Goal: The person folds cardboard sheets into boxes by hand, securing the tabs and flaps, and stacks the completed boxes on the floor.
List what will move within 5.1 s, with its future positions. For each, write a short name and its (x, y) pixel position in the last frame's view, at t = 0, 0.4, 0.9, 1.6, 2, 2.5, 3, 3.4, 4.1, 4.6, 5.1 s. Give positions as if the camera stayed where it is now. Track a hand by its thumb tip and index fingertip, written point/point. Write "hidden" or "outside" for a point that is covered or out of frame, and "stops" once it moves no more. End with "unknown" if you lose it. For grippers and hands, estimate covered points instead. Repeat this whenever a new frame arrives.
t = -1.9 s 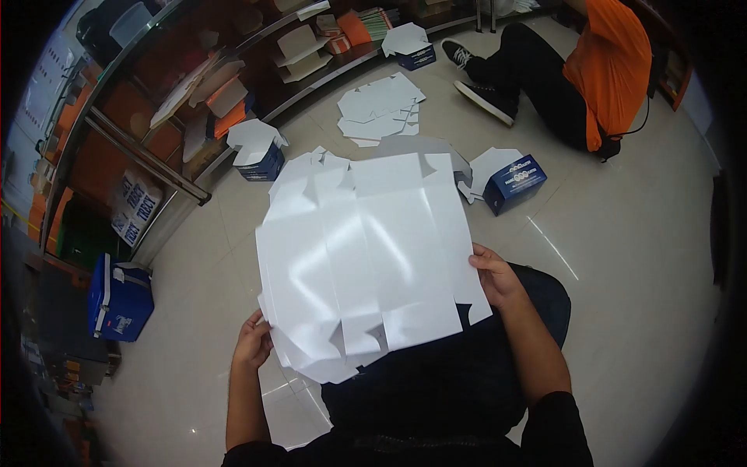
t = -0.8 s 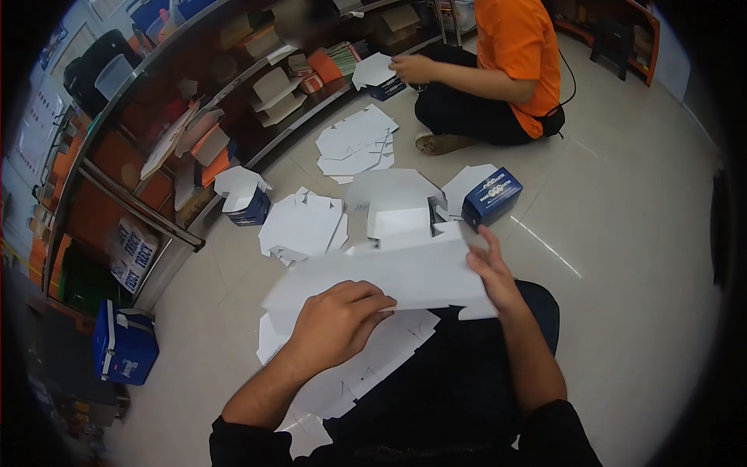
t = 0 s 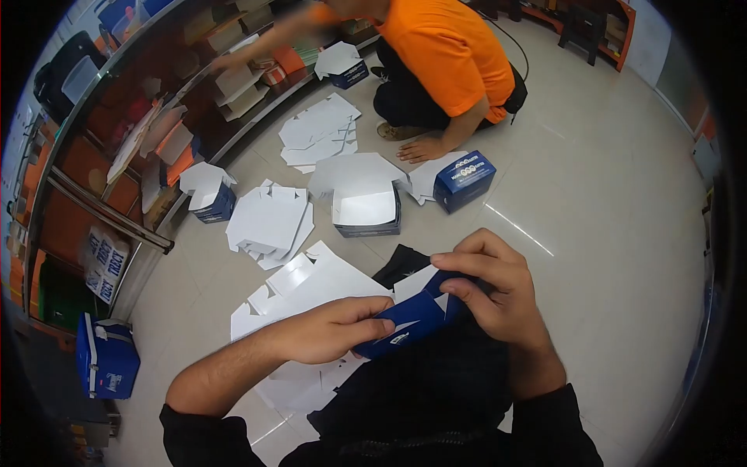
blue and white cardboard box blank: (414, 312) (417, 315) (410, 317) (411, 313) (408, 316) (406, 309) (340, 214) (351, 219) (349, 241) (352, 240) (359, 245)
left hand: (394, 321)/(400, 324) (400, 321)/(400, 321) (407, 323)/(401, 328) (406, 321)/(402, 321) (404, 322)/(400, 317) (405, 323)/(401, 309) (328, 215)/(333, 187) (334, 232)/(330, 199) (363, 257)/(350, 228) (310, 247)/(338, 216) (347, 253)/(387, 250)
right hand: (445, 285)/(441, 253) (448, 301)/(442, 264) (422, 306)/(405, 287) (423, 302)/(400, 290) (422, 308)/(392, 303) (421, 303)/(404, 293) (400, 316)/(396, 286) (415, 301)/(392, 280) (400, 294)/(388, 263) (393, 301)/(381, 270) (390, 287)/(378, 258)

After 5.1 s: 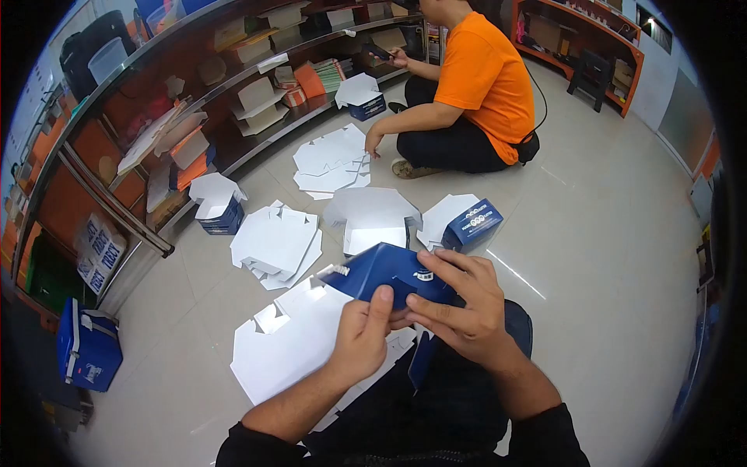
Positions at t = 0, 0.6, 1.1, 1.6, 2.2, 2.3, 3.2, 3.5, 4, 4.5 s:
blue and white cardboard box blank: (391, 280) (393, 279) (395, 279) (398, 282) (393, 269) (389, 260) (384, 247) (373, 238) (377, 243) (376, 279)
left hand: (380, 286)/(413, 286) (387, 295)/(409, 279) (382, 289)/(405, 273) (386, 289)/(405, 275) (398, 298)/(414, 275) (402, 302)/(411, 272) (414, 304)/(416, 277) (415, 311)/(416, 283) (410, 301)/(414, 284) (395, 302)/(393, 273)
right hand: (414, 320)/(411, 293) (416, 311)/(424, 269) (408, 318)/(420, 273) (403, 327)/(416, 275) (430, 301)/(441, 258) (430, 303)/(437, 268) (428, 320)/(435, 299) (430, 316)/(437, 297) (429, 320)/(435, 300) (431, 324)/(438, 302)

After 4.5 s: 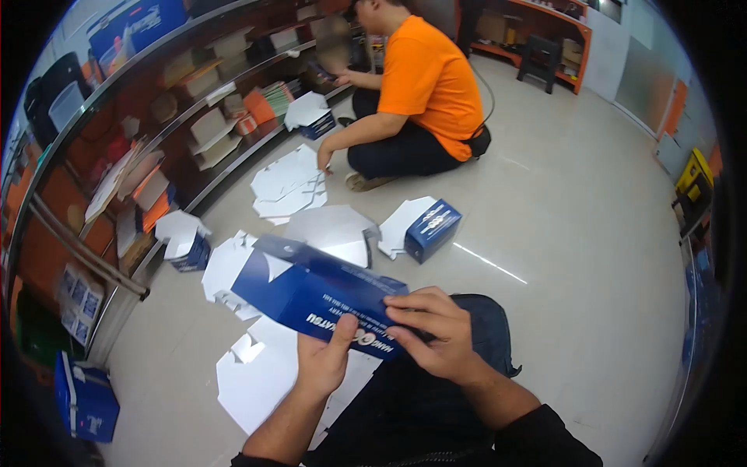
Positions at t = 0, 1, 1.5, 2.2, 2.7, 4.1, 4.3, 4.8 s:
blue and white cardboard box blank: (327, 298) (340, 303) (329, 292) (337, 280) (347, 281) (374, 286) (365, 296) (369, 286)
left hand: (348, 317)/(343, 290) (366, 334)/(362, 303) (307, 314)/(313, 281) (392, 336)/(385, 308) (390, 335)/(389, 318) (333, 301)/(351, 280) (342, 306)/(355, 285) (339, 297)/(357, 280)
right hand: (389, 333)/(390, 312) (387, 340)/(387, 315) (393, 338)/(397, 307) (406, 330)/(406, 301) (398, 333)/(410, 287) (387, 385)/(385, 358) (409, 386)/(408, 349) (384, 359)/(388, 331)

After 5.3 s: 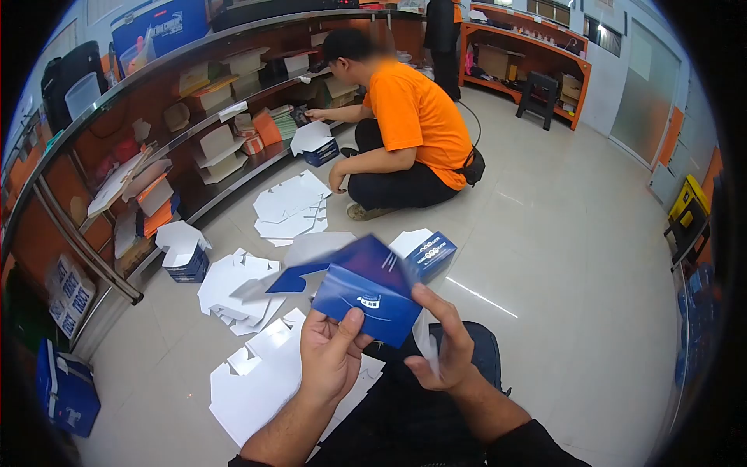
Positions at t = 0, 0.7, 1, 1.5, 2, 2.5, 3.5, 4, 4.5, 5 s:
blue and white cardboard box blank: (362, 292) (355, 298) (350, 298) (353, 291) (360, 306) (402, 364) (405, 399) (407, 405) stops
left hand: (353, 310)/(352, 288) (374, 326)/(374, 305) (372, 324)/(369, 302) (364, 324)/(363, 300) (370, 333)/(373, 305) (401, 393)/(415, 376) (410, 426)/(419, 422) (414, 443)/(420, 439) (407, 450)/(411, 445) (406, 448)/(410, 441)
right hand: (407, 357)/(425, 314) (388, 362)/(390, 320) (392, 367)/(385, 332) (394, 358)/(393, 341) (392, 348)/(398, 327) (429, 349)/(428, 314) (422, 419)/(397, 398) (421, 429)/(403, 405) (430, 430)/(404, 420) (424, 433)/(392, 426)

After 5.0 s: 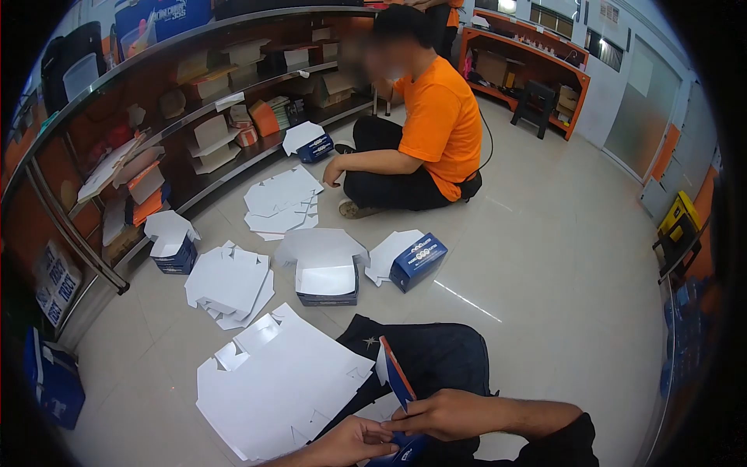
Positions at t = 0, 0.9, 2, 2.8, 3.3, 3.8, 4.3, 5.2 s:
blue and white cardboard box blank: (397, 409) (394, 419) (385, 369) (374, 352) (382, 338) (387, 338) (402, 332) (489, 297)
left hand: (397, 448)/(401, 441) (396, 449)/(391, 406) (371, 372)/(365, 368) (367, 370)/(363, 368) (389, 400)/(378, 344) (393, 405)/(401, 364) (421, 397)/(440, 373) (203, 395)/(197, 391)
right hand: (416, 433)/(384, 426) (416, 443)/(384, 436) (406, 370)/(390, 351) (392, 388)/(374, 365) (406, 382)/(393, 339) (405, 387)/(405, 347) (443, 372)/(441, 357) (499, 315)/(504, 314)

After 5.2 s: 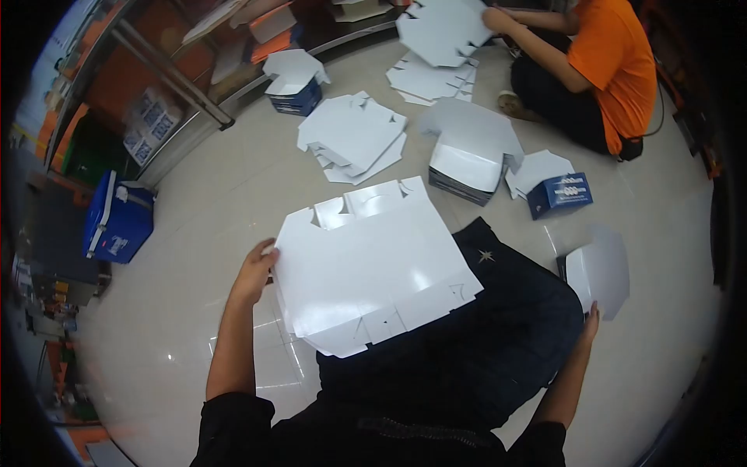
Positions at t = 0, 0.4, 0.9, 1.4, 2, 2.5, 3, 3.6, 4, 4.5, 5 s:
blue and white cardboard box blank: (371, 266) (377, 259) (371, 274) (380, 279) (425, 253) (407, 262) (405, 277) (402, 272) (406, 270) (418, 254) (446, 261)
stack of flat white cardboard blanks: (369, 271) (376, 263) (370, 278) (381, 284) (433, 261) hidden hidden (306, 294) stops
left hand: (279, 251)/(274, 243) (286, 247)/(284, 241) (278, 251)/(280, 245) (291, 257)/(293, 256) (297, 233)/(290, 216) (342, 272)/(336, 246) (334, 269)/(338, 250) (285, 364)/(286, 357) (444, 359)/(463, 317) (448, 304)/(457, 294) (475, 325)/(495, 312)
right hand: (593, 301)/(595, 302) (606, 296)/(622, 289) (486, 260)/(491, 258) (456, 288)/(470, 257) (513, 260)/(504, 261) (498, 262)/(490, 261) (493, 266)/(486, 261) (495, 262)/(485, 254) (496, 265)/(486, 255) (538, 278)/(544, 248) (552, 325)/(554, 327)

